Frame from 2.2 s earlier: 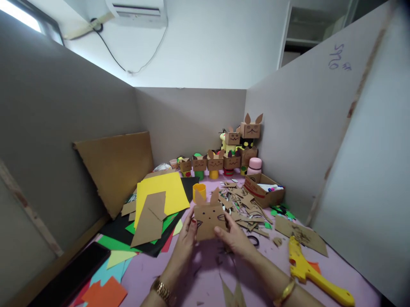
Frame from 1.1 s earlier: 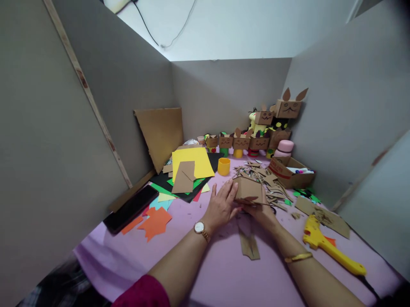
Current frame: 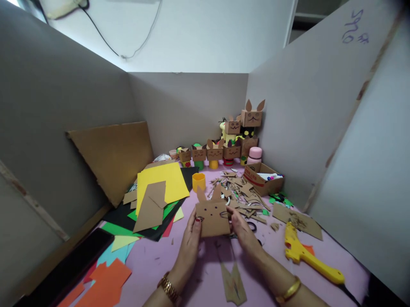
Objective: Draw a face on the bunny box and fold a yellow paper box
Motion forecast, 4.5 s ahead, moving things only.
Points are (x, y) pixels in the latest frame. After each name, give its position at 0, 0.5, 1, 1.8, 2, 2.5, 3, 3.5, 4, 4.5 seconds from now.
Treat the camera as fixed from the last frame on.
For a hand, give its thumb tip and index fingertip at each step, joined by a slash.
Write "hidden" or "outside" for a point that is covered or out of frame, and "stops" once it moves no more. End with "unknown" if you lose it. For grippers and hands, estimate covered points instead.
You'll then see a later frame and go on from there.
cardboard bunny box: (213, 218) (209, 221) (211, 223) (208, 231) (211, 230) (211, 230) (208, 227) (203, 224) (203, 224) (203, 220)
right hand: (230, 216)/(223, 207) (227, 219)/(223, 202) (223, 233)/(224, 205) (221, 230)/(221, 205) (223, 230)/(221, 205) (224, 228)/(220, 205) (221, 231)/(219, 207) (219, 210)/(216, 202) (212, 212)/(215, 213) (212, 218)/(205, 199)

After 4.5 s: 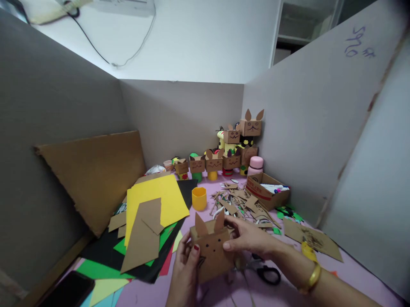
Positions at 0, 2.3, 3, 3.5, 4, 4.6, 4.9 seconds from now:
cardboard bunny box: (213, 252) (210, 183) stops
notched brown cardboard sheet: (143, 234) (143, 234) (143, 234) (143, 234) (147, 223) (132, 225) (115, 238)
left hand: (196, 242)/(192, 230) (209, 247)/(204, 242) (210, 249)/(206, 243) (195, 243)/(191, 238) (167, 228)/(151, 220) (147, 231)/(133, 231) (130, 242)/(114, 244)
right hand: (226, 251)/(213, 222) (218, 206)/(216, 197) (201, 206)/(202, 195) (216, 269)/(210, 254) (234, 251)/(228, 246) stops

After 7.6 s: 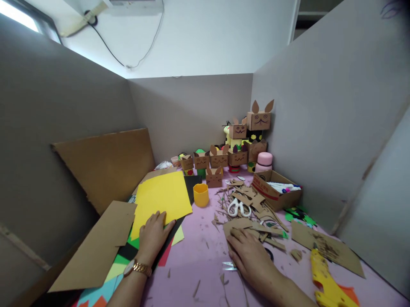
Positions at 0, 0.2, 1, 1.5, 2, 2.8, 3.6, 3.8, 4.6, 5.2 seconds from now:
yellow paper sheet: (163, 200) (162, 200) (152, 200) (157, 201) (158, 201) (166, 195) (163, 197) (160, 198) (158, 200) (159, 195)
yellow paper sheet: hidden hidden (161, 197) hidden hidden hidden hidden hidden hidden (174, 202)
left hand: (173, 220)/(166, 214) (173, 221)/(164, 211) (162, 219)/(160, 219) (162, 216)/(160, 218) (170, 223)/(166, 214) (169, 218)/(164, 215) (167, 220)/(169, 220) (169, 222)/(168, 222) (170, 223)/(168, 221) (162, 218)/(160, 217)

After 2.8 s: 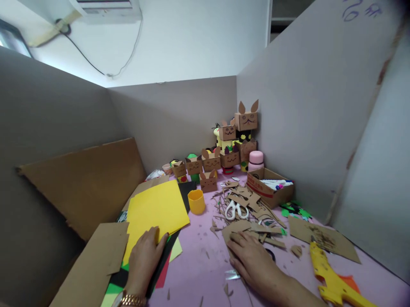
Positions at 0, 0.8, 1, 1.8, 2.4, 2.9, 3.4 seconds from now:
yellow paper sheet: (156, 211) (156, 213) (156, 214) (156, 215) (152, 210) (140, 212) (120, 213)
left hand: (164, 233)/(159, 230) (162, 235)/(165, 235) (164, 237)/(164, 237) (166, 239)/(164, 236) (156, 234)/(154, 233) (132, 235)/(127, 234) (113, 240)/(105, 239)

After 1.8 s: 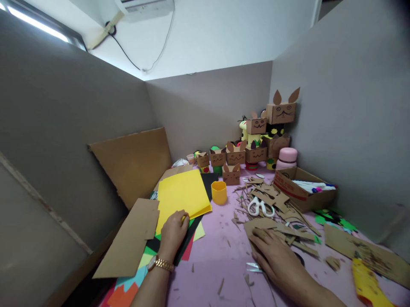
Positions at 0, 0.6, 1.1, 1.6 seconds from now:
yellow paper sheet: (182, 196) (178, 192) (168, 191) (153, 190)
left hand: (190, 218)/(188, 215) (181, 212)/(180, 211) (162, 210)/(158, 208) (148, 210)/(142, 209)

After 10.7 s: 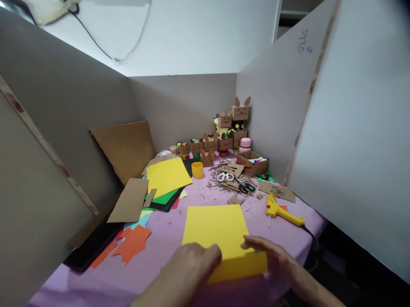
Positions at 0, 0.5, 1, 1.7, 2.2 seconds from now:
left hand: (211, 261)/(214, 268) (189, 218)/(187, 209) (190, 239)/(189, 226) (208, 217)/(206, 207) (213, 215)/(212, 208)
right hand: (271, 248)/(245, 238) (243, 234)/(238, 224) (246, 237)/(245, 215) (246, 236)/(241, 227) (247, 236)/(241, 226)

